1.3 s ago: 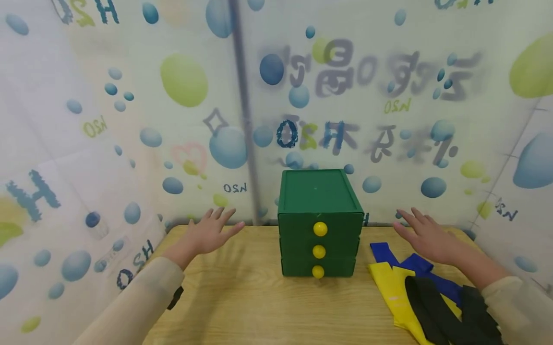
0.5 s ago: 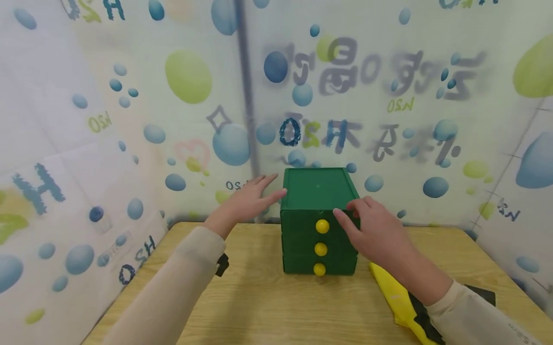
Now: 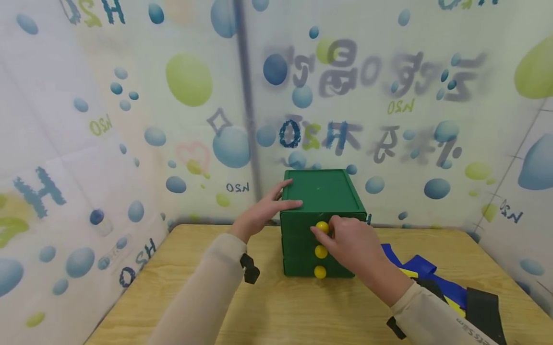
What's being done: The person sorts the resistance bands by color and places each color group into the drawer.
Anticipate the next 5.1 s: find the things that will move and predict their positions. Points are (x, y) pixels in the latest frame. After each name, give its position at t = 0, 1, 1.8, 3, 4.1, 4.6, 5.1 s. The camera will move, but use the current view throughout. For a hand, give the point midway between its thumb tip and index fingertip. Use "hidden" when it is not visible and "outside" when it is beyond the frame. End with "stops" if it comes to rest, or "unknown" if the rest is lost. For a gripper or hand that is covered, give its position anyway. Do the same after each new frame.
green drawer with yellow knob: (322, 224) (322, 233) (325, 251) (329, 259) stops
right hand: (319, 237) (320, 251) (322, 272) (399, 251) (478, 299) unknown

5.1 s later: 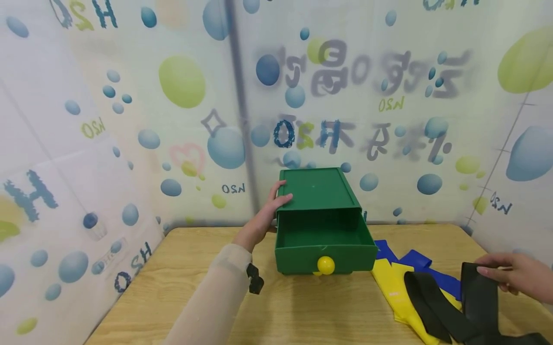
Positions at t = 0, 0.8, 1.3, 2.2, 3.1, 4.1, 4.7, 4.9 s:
black resistance band: (480, 298) (462, 264) (444, 250) (406, 225) (356, 225) (315, 235) stops
right hand: (471, 268) (457, 234) (439, 220) (409, 192) (334, 202) (310, 220) (355, 203) (381, 204)

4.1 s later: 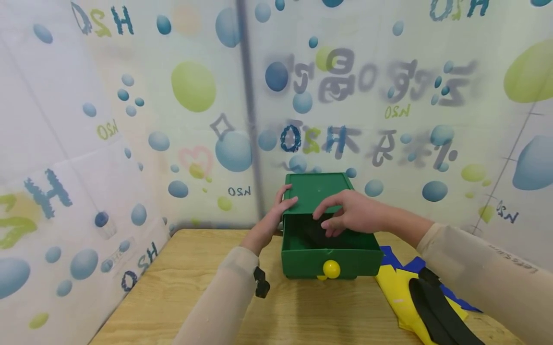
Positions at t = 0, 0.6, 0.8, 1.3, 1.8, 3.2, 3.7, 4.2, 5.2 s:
black resistance band: (438, 312) (438, 312) (438, 312) (438, 312) (438, 312) (439, 312) (439, 310) (425, 283) (411, 255)
right hand: (316, 223) (361, 207) (388, 209) (441, 233) (425, 269) (424, 283) (424, 277) (424, 256) (418, 228)

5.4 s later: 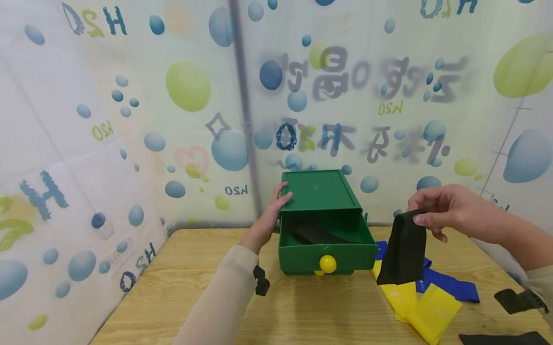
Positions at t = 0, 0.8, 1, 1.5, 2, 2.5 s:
black resistance band: (404, 247) (365, 231) (360, 231) (354, 232) (341, 224) (335, 230)
right hand: (410, 219) (371, 205) (354, 201) (345, 203) (341, 213) (342, 213)

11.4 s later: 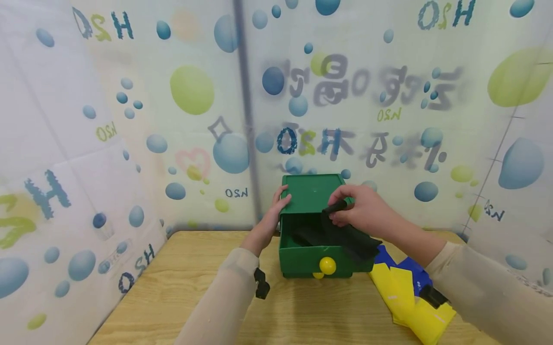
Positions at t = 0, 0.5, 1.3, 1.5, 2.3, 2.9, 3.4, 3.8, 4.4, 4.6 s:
green drawer with yellow knob: (327, 257) (327, 257) (327, 257) (327, 257) (327, 257) (325, 254) (322, 232) (321, 225) stops
black resistance band: (348, 235) (337, 231) (328, 235) (328, 235) hidden hidden hidden hidden hidden hidden
right hand: (326, 213) (321, 219) (320, 216) (318, 217) (318, 270) (317, 264) (315, 237) (312, 228) (316, 249) (312, 254)

